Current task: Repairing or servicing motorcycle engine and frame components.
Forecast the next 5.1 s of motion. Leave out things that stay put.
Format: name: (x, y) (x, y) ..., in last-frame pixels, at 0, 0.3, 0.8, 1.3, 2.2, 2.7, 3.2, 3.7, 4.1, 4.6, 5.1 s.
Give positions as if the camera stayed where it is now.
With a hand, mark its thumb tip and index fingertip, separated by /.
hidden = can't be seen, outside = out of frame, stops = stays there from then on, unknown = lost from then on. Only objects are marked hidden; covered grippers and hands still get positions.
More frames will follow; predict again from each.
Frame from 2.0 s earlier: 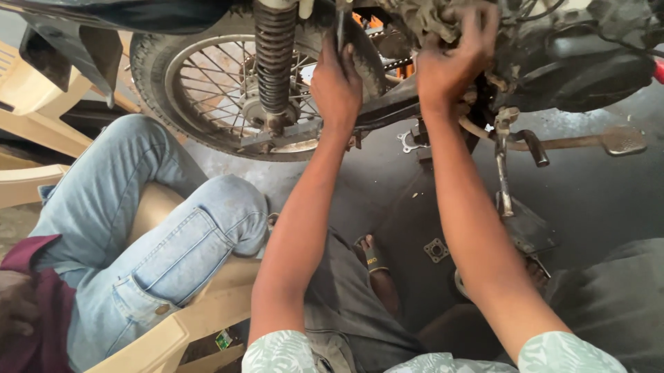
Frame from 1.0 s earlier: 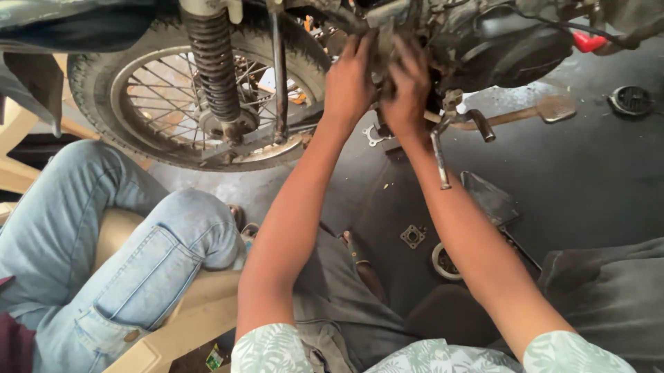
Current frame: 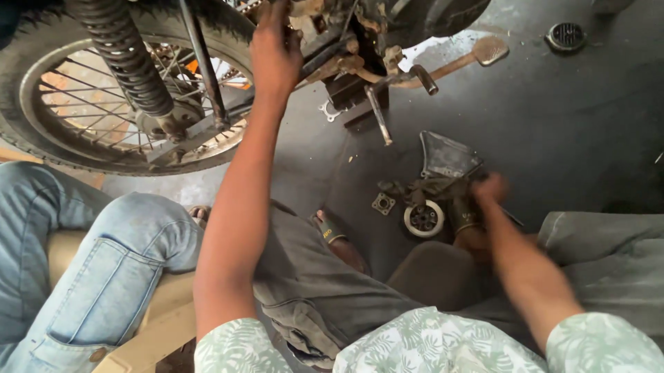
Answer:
long green-handled screwdriver: (513, 218) (505, 200) (496, 176) (551, 81) (355, 107) (361, 140) (365, 138) (370, 162) (392, 138) (370, 140) (371, 137)
metal kick-start lever: (376, 104) (376, 104) (376, 104) (376, 104) (376, 104) (376, 104) (376, 104) (381, 123) (435, 32) (416, 26) (416, 26)
left hand: (294, 32)/(288, 0) (290, 23)/(276, 7) (293, 25)/outside (291, 20)/outside (378, 76)/(391, 72) (313, 48)/(337, 56) (332, 53)/(345, 66) (383, 114)/(391, 102) (398, 83)/(409, 61) (293, 39)/(283, 25) (294, 35)/(293, 22)
right hand: (469, 181)/(481, 175) (473, 193)/(487, 191) (497, 181)/(506, 183) (569, 103)/(575, 98) (424, 93)/(426, 62) (394, 176)/(382, 204) (392, 165)/(383, 198) (403, 204)/(394, 233) (416, 175)/(403, 206) (399, 168)/(392, 201) (396, 165)/(390, 197)

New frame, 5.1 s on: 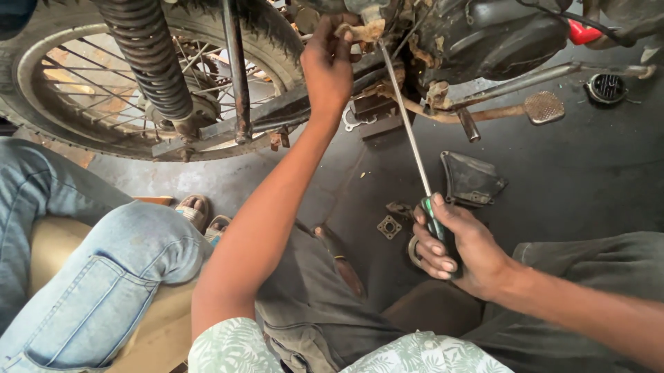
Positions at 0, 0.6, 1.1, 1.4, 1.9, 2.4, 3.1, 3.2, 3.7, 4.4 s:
long green-handled screwdriver: (417, 161) (417, 158) (414, 164) (425, 169) (422, 156) (431, 152) (417, 144) (417, 145) (416, 160) (473, 189)
left hand: (349, 32)/(351, 18) (350, 31)/(353, 18) (352, 28)/(356, 13) (352, 28)/(354, 12) (343, 21)/outside (352, 8)/outside (354, 3)/(356, 0) (353, 3)/outside (360, 4)/outside outside
right hand: (438, 195)/(423, 226) (431, 201)/(422, 225) (429, 211)/(420, 212) (452, 178)/(430, 194) (431, 172)/(426, 178) (467, 189)/(448, 162) (446, 170)/(431, 196) (445, 170)/(432, 198) (464, 195)/(469, 184) (521, 295)/(463, 253)

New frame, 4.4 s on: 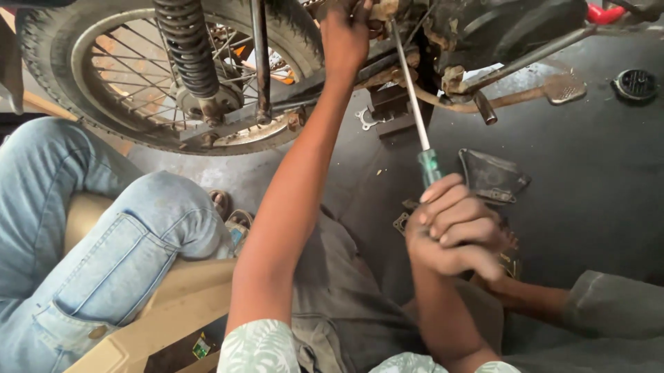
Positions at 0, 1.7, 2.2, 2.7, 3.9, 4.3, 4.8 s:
dirty olive cloth rag: (500, 230) (500, 230) (500, 230) (444, 217) outside outside outside
long green-handled screwdriver: (419, 124) (367, 136) (444, 197) (409, 160) stops
right hand: (503, 272)/(452, 236) (425, 306)/(451, 276) (439, 246)/(440, 241) (456, 221)/(467, 209) (429, 15)/outside (398, 4)/outside unknown

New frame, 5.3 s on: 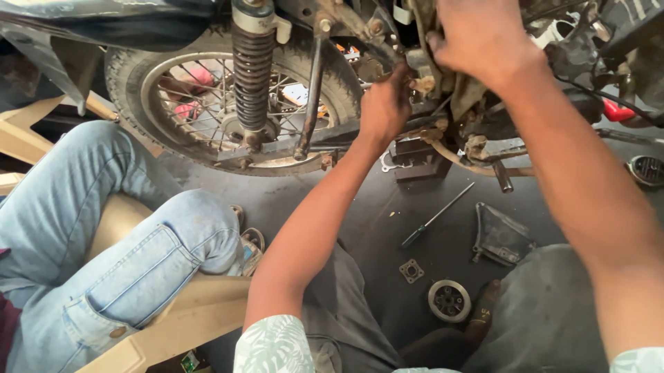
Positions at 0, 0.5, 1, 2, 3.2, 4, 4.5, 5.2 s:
dirty olive cloth rag: (456, 83) (447, 54) (368, 42) (387, 43) (379, 46) (395, 44) (418, 29) (431, 42)
left hand: (405, 84)/(407, 66) (403, 85)/(408, 73) (406, 86)/(405, 75) (409, 87)/(406, 74) (413, 96)/(423, 81) (380, 62)/(377, 49) (368, 5)/(368, 20) (387, 36)/(388, 28)
right hand: (429, 37)/(447, 14) (460, 18)/(448, 11) (412, 7)/(417, 14) (415, 40)/(418, 41) (353, 54)/(397, 8) (462, 19)/(465, 4) unknown

